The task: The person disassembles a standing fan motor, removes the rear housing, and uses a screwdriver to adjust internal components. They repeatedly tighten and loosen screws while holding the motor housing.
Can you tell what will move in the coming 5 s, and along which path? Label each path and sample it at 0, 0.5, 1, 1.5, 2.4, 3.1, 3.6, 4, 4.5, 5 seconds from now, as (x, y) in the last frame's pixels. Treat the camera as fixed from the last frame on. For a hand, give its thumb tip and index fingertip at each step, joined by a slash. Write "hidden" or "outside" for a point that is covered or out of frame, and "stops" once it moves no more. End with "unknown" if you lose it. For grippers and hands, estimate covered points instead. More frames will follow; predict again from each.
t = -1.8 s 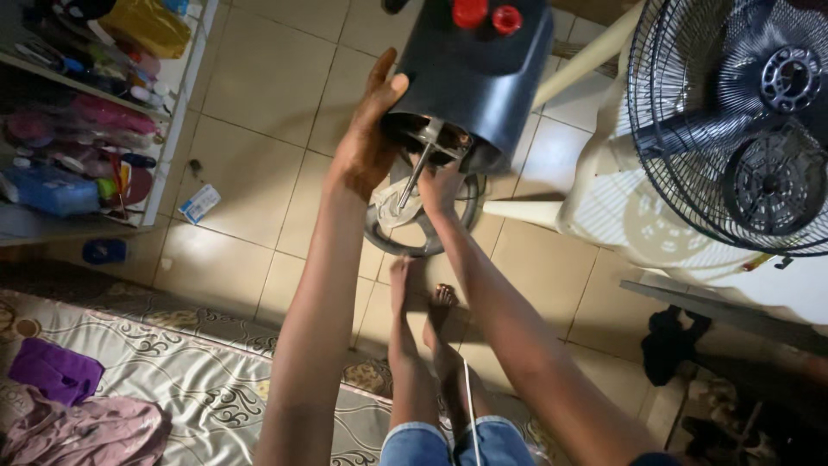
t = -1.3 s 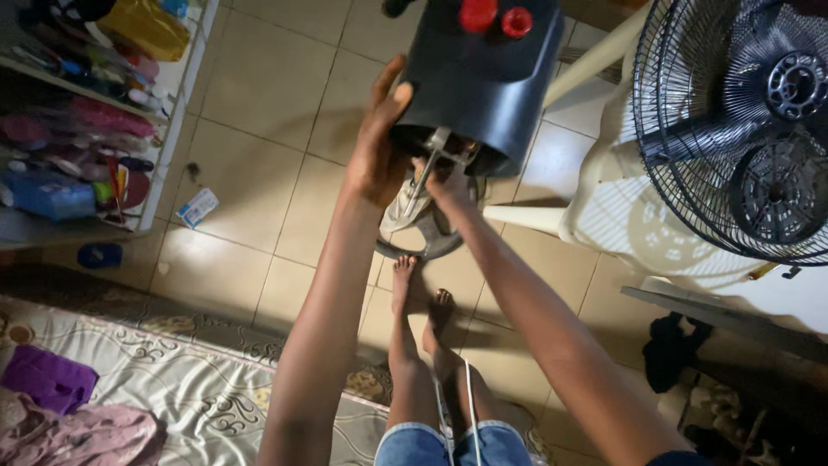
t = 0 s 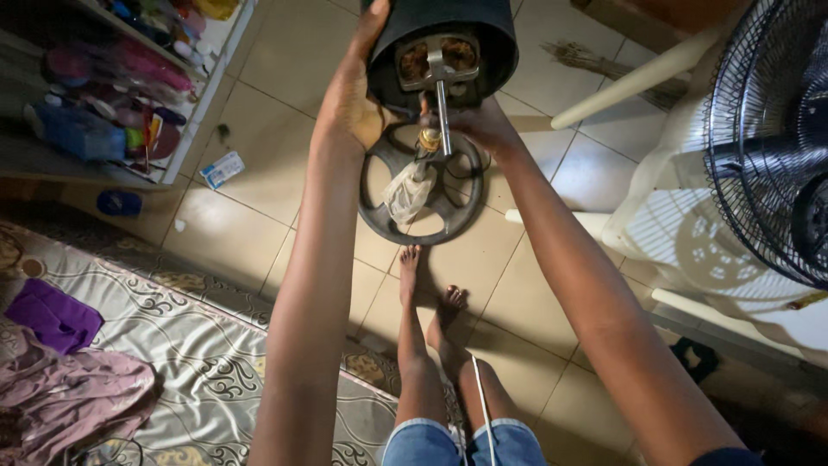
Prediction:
black fan motor with red knobs on stand: (440, 45) (451, 50) (420, 52) (446, 51) (465, 44) (445, 44) (466, 55) (423, 63) (438, 64) (458, 65)
left hand: (374, 10)/(410, 15) (392, 24)/(400, 19) (375, 43)/(388, 30) (378, 28)/(402, 27) (433, 38)/(388, 24) (407, 34)/(398, 23) (410, 43)/(429, 31) (342, 54)/(386, 43) (382, 34)/(358, 1) (388, 24)/(419, 19)
right hand: (429, 122)/(429, 83) (416, 115)/(449, 90) (416, 122)/(426, 86) (420, 138)/(426, 119) (442, 117)/(437, 96) (430, 119)/(439, 82) (438, 145)/(447, 99) (501, 136)/(512, 70) (405, 136)/(425, 123) (419, 143)/(417, 131)

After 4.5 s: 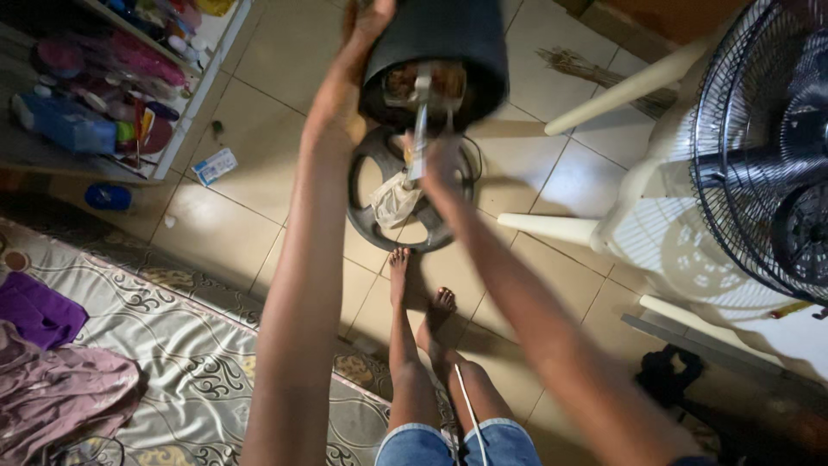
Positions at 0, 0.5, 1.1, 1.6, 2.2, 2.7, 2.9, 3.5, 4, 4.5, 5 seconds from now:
black fan motor with red knobs on stand: (436, 58) (453, 58) (460, 37) (450, 32) (437, 9) outside (452, 8) (423, 17) (423, 23) (443, 37) (445, 22)
left hand: (381, 20)/outside (388, 12)/(419, 11) outside outside outside/(420, 3) outside outside outside (381, 83)/(387, 73) (393, 79)/(404, 74) (394, 87)/(400, 74)
right hand: (401, 130)/(422, 118) (415, 138)/(413, 126) (415, 109)/(435, 81) (492, 96)/(502, 83) outside outside outside (464, 92)/(474, 83) (448, 78)/(449, 101) (464, 79)/(461, 91) (469, 83)/(467, 97)

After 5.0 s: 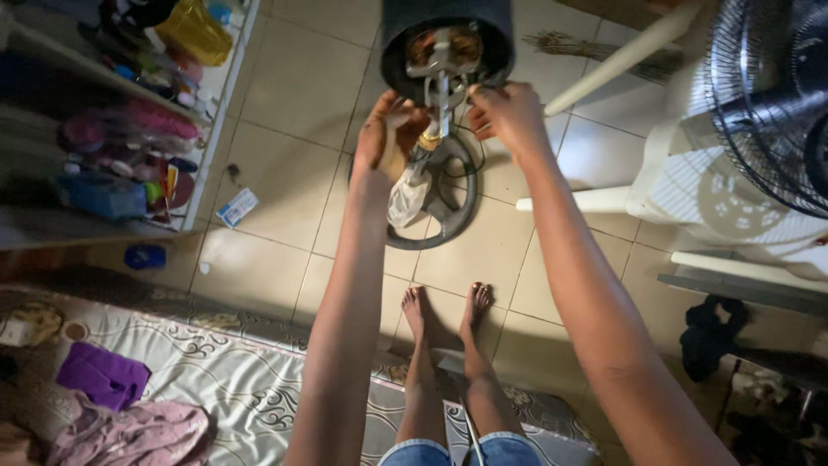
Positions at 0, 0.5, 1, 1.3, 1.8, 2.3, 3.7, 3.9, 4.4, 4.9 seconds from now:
black fan motor with red knobs on stand: (446, 41) (443, 16) (443, 16) (443, 16) (443, 16) (443, 16) (443, 16) (443, 16) (444, 2) (446, 4)
round black vented motor cover: (819, 153) (819, 153) (819, 153) (819, 153) outside outside (425, 138) (432, 114) (446, 83) (450, 77)
left hand: (398, 106)/(401, 92) (384, 118)/(386, 101) (373, 197)/(387, 176) (424, 316)/(433, 308) (531, 268)/(534, 258) (566, 285)/(569, 277) (400, 173)/(390, 153) (405, 150)/(391, 128) (409, 102)/(392, 81) (405, 92)/(387, 62)
right hand: (473, 89)/(473, 102) (487, 128)/(487, 113) (499, 259)/(489, 241) (605, 295)/(601, 283) (746, 197)/(768, 188) (815, 190)/(823, 182) (457, 133)/(461, 89) (465, 118)/(475, 74) (484, 67)/(501, 28) (507, 72)/(520, 54)

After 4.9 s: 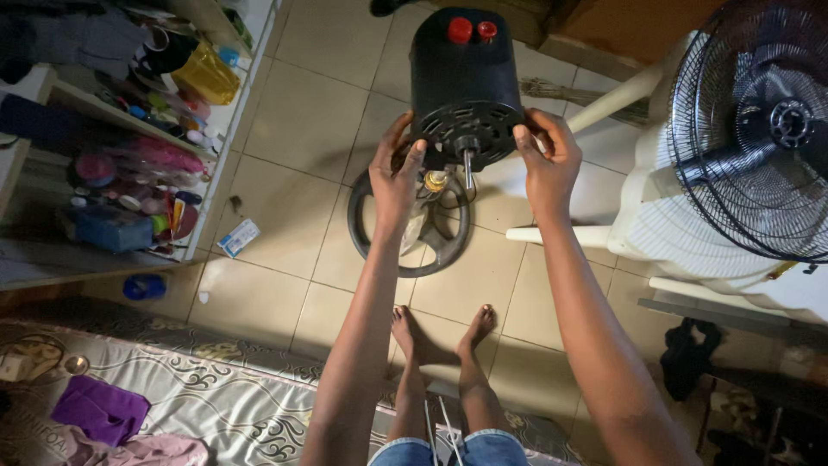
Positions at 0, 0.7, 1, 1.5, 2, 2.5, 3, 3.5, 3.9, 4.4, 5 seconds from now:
black fan motor with red knobs on stand: (463, 75) (449, 82) (464, 81) (473, 86) (473, 83) (474, 88) (462, 90) (479, 90) (482, 82) (471, 92) (434, 98)
round black vented motor cover: (467, 136) (449, 140) (468, 136) (473, 147) (473, 146) (474, 155) (459, 153) (487, 150) (491, 150) (466, 154) (425, 164)
left hand: (422, 144)/(405, 116) (402, 123)/(390, 91) (437, 119)/(418, 71) (452, 140)/(441, 87) (450, 127)/(439, 73) (455, 133)/(443, 83) (416, 151)/(402, 135) (434, 154)/(416, 145) (434, 155)/(400, 125) (414, 169)/(392, 150) (382, 180)/(360, 161)
right hand: (515, 129)/(526, 113) (462, 63)/(479, 42) (493, 56)/(486, 47) (521, 78)/(527, 37) (514, 62)/(503, 50) (505, 142)/(531, 104) (521, 142)/(530, 114) (513, 139)/(530, 105) (509, 148)/(521, 122) (693, 281)/(684, 275) (743, 197)/(746, 190)

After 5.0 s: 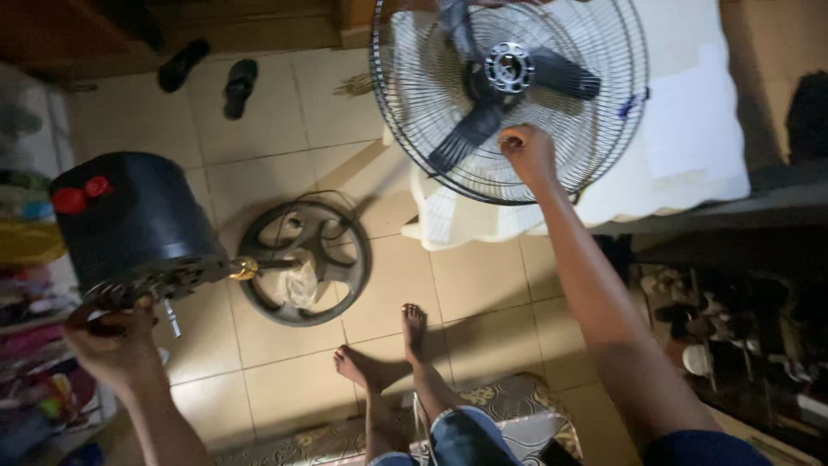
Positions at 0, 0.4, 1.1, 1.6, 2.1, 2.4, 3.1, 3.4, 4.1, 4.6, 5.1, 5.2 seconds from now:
black fan motor with red knobs on stand: (136, 223) (154, 212) (158, 214) (176, 221) (176, 215) (159, 231) (155, 228) (154, 219) (167, 220) (184, 229) (193, 232) (196, 233)
round black vented motor cover: (158, 285) (180, 267) (186, 246) (189, 233) (195, 231) (183, 249) (188, 249) (188, 258) (194, 263) (209, 259) (219, 259) (220, 257)
small yellow screwdriver: hidden hidden hidden hidden hidden hidden hidden hidden hidden (369, 314) (267, 277) (269, 286)
small silver screw: hidden hidden (229, 248) (217, 237) (194, 221) (187, 241) (199, 251) hidden hidden hidden hidden hidden
left hand: (148, 308)/(105, 309) (164, 289)/(122, 290) (176, 265)/(105, 242) (184, 251)/(109, 236) (190, 253)/(127, 230) (180, 252)/(122, 236) (187, 251)/(140, 236) (180, 259)/(133, 243) (185, 260)/(135, 247) (200, 265)/(155, 246) (197, 289)/(167, 242) (196, 292)/(169, 239)
right hand: (504, 144)/(502, 137) (501, 145)/(503, 140) (225, 251)/(226, 245) (224, 241)/(223, 227) (196, 233)/(201, 225) (190, 247)/(207, 236) (207, 254)/(212, 245) (396, 282)/(399, 274) (586, 202)/(586, 202) (382, 324)/(376, 316) (280, 293)/(276, 275) (277, 293)/(272, 278)

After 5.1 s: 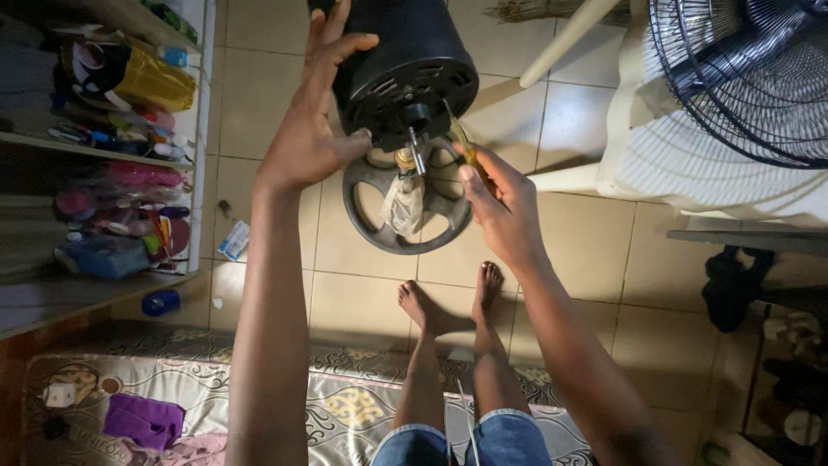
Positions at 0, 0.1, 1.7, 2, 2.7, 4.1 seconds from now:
black fan motor with red knobs on stand: (399, 49) (401, 53) (387, 25) (389, 42) (407, 41) (401, 38)
round black vented motor cover: (413, 100) (415, 98) (400, 86) (406, 85) (427, 80) (423, 85)
small yellow screwdriver: (463, 142) (468, 153) (731, 118) (460, 191) (435, 137) (445, 140)
left hand: (367, 135)/(371, 48) (365, 138)/(375, 45) (361, 120)/(327, 58) (365, 116)/(328, 53) (385, 119)/(351, 59) (389, 117)/(352, 60)
right hand: (464, 173)/(457, 150) (466, 169)/(457, 151) (690, 127)/(694, 126) (428, 204)/(421, 192) (414, 111)/(407, 132) (406, 123)/(404, 114)

